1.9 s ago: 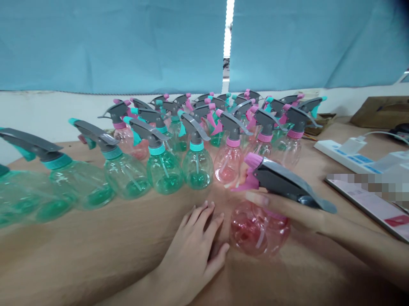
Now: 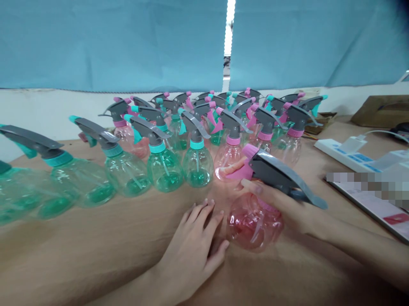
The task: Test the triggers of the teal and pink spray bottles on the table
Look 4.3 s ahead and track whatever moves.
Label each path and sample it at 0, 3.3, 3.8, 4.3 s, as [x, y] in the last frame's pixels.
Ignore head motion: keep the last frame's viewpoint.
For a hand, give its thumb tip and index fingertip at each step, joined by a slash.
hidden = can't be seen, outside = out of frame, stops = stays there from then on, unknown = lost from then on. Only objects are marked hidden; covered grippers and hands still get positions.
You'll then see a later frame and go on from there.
right hand: [247, 188]/[238, 192] [245, 187]/[235, 195] [243, 179]/[231, 188] [245, 183]/[235, 192]

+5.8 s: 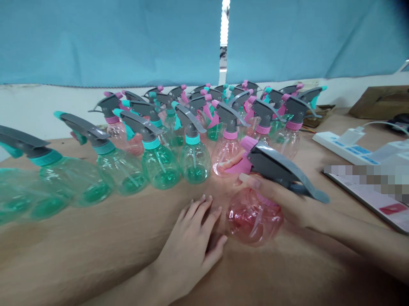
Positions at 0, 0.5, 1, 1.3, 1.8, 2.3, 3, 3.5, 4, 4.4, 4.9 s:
pink spray bottle: [257, 206] [258, 206] [257, 206] [258, 206] [262, 206] [268, 207] [300, 221] [367, 200] outside [403, 175] [342, 130]
left hand: [221, 236]/[221, 211] [221, 236]/[222, 211] [221, 237]/[221, 211] [221, 236]/[221, 212] [220, 235]/[222, 211] [221, 236]/[221, 211] [220, 232]/[220, 209] [233, 230]/[234, 210] [275, 220]/[275, 202] [285, 216]/[287, 199] [283, 216]/[286, 199]
right hand: [242, 180]/[234, 187] [237, 175]/[232, 185] [241, 176]/[235, 191] [245, 180]/[248, 190] [238, 179]/[230, 186] [238, 176]/[251, 194] [264, 184]/[273, 190] unknown

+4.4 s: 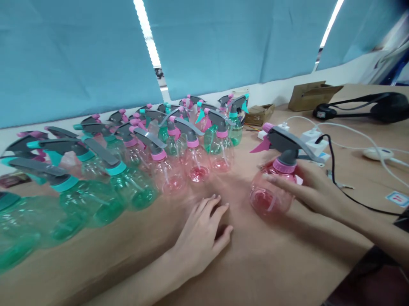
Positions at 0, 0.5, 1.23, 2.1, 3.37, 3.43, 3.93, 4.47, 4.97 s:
pink spray bottle: [275, 180] [255, 139] [247, 140] [235, 157] stops
left hand: [228, 227]/[229, 209] [226, 228]/[229, 209] [227, 228]/[230, 210] [138, 288]/[147, 260] outside outside unknown
right hand: [267, 179]/[264, 174] [252, 127]/[252, 131] [246, 136]/[246, 130] [150, 264]/[146, 242] outside outside outside unknown

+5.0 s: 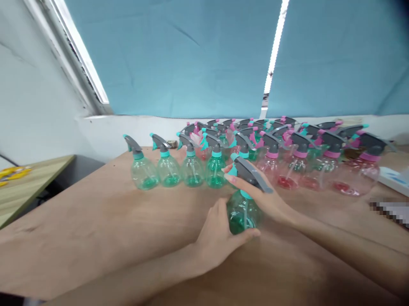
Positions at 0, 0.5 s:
teal spray bottle: [243, 206] [270, 190]
left hand: [258, 232]/[238, 202] [258, 234]/[250, 198]
right hand: [229, 179]/[228, 174] [256, 174]/[256, 176]

